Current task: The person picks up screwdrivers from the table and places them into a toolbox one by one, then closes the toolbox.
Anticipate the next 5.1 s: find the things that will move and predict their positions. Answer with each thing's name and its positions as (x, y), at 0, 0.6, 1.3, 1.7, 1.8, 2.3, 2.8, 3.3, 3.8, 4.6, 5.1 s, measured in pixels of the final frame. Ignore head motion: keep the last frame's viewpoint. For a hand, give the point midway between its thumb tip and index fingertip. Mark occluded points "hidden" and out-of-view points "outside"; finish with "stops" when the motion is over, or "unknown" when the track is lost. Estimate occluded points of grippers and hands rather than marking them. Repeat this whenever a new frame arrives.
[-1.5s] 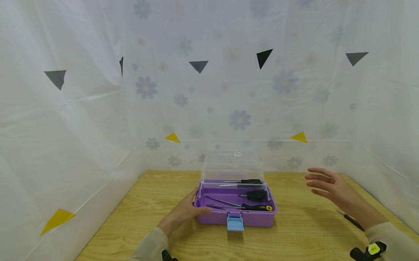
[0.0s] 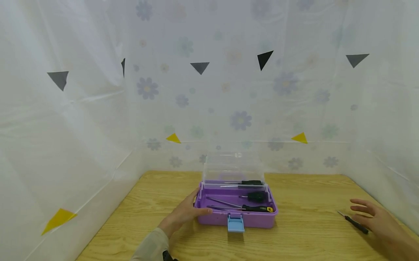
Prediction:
small black screwdriver: (354, 222) (352, 221) (352, 219) (354, 215) (353, 214) (351, 209) (343, 201) (329, 192) (314, 187) (287, 177) hidden
right hand: (349, 206) (354, 216) (355, 208) (358, 208) (359, 208) (359, 202) (351, 194) (337, 187) (322, 181) (294, 172) unknown

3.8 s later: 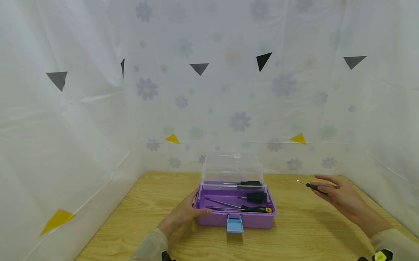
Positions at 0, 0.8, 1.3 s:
small black screwdriver: (312, 187) (286, 178) hidden
right hand: (320, 181) (292, 172) unknown

